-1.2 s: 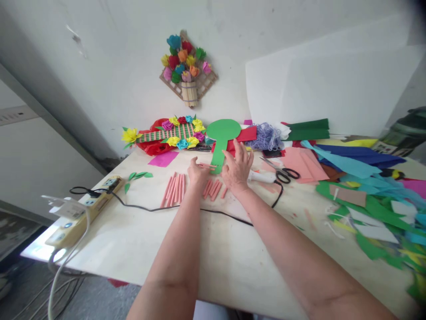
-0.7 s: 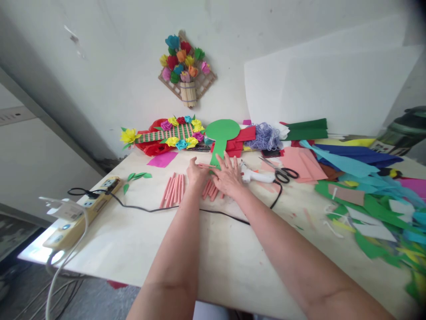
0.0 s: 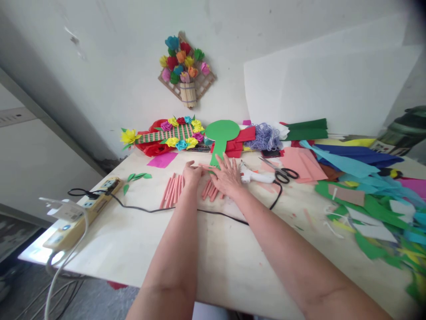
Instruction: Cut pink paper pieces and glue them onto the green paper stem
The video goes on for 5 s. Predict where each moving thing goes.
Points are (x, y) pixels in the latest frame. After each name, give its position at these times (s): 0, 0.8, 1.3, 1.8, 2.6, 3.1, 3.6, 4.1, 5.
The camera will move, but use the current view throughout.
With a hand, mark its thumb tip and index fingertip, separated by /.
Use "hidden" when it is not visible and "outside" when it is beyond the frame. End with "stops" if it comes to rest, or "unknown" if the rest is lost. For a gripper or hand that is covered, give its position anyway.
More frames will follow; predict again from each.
left hand: (201, 168)/(194, 161) (201, 170)/(194, 163) (199, 167)/(194, 162) (194, 166)/(191, 162) (209, 175)/(211, 165) (205, 168)/(206, 156) (196, 163)/(191, 160) (205, 154)/(203, 159) (227, 152)/(231, 162)
right hand: (212, 175)/(209, 169) (211, 175)/(211, 169) (210, 175)/(210, 172) (210, 175)/(210, 172) (211, 177)/(209, 169) (221, 171)/(216, 168) (225, 162)/(220, 157) (228, 133)/(231, 138) (255, 134)/(230, 145)

